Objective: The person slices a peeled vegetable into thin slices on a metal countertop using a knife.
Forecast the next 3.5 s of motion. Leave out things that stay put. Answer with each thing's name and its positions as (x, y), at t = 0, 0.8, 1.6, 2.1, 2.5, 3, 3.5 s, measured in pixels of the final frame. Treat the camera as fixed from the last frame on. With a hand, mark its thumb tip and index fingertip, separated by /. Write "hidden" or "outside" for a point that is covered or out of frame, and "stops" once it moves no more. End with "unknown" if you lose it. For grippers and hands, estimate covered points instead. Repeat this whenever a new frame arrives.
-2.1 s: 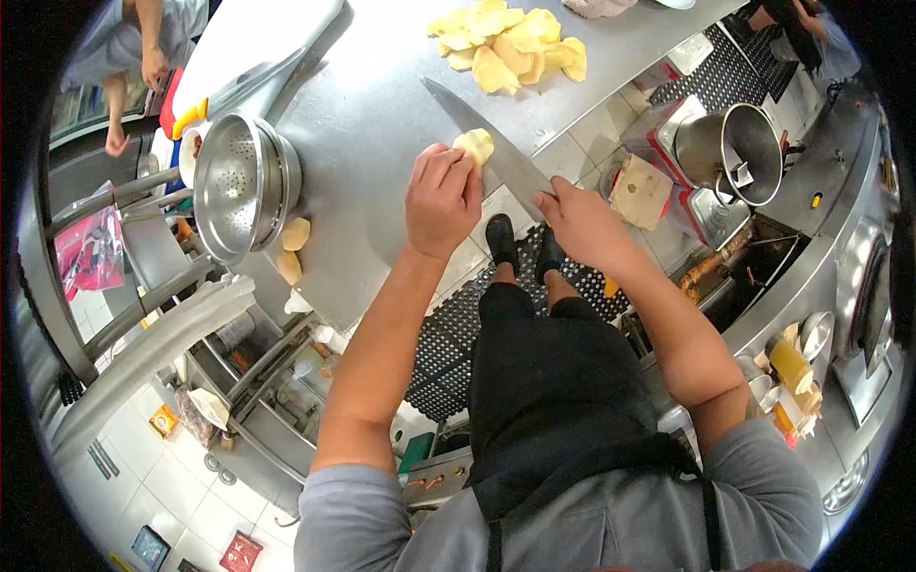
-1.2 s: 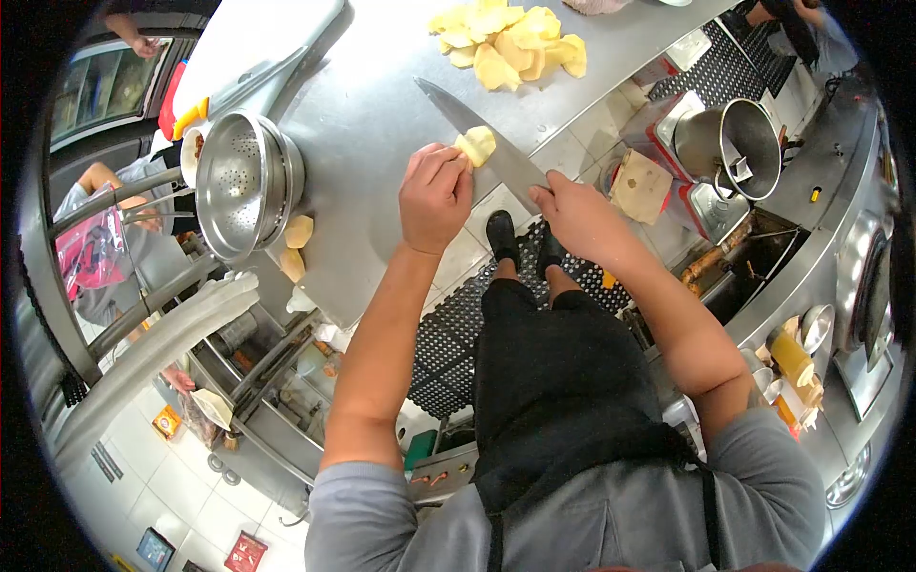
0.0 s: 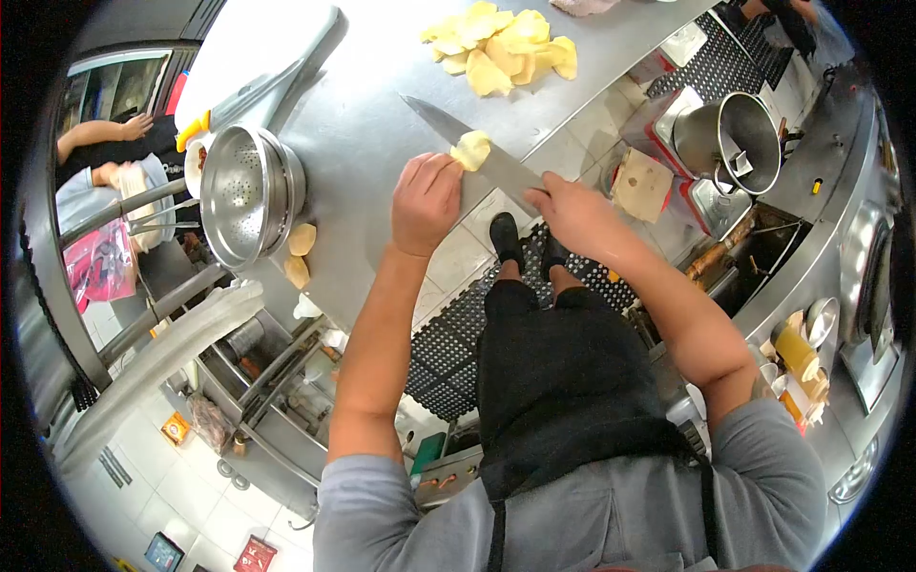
left hand: (457, 173)/(458, 166) (454, 176)/(456, 167) (395, 147)/(392, 150) (488, 138)/(493, 119) (455, 156)/(464, 145) (467, 178)/(466, 167) (460, 162)/(471, 118)
right hand: (532, 195)/(549, 200) (526, 202)/(543, 206) (525, 198)/(539, 202) (526, 200)/(538, 205) (525, 201)/(540, 200) (515, 200)/(532, 203) (525, 203)/(535, 193)

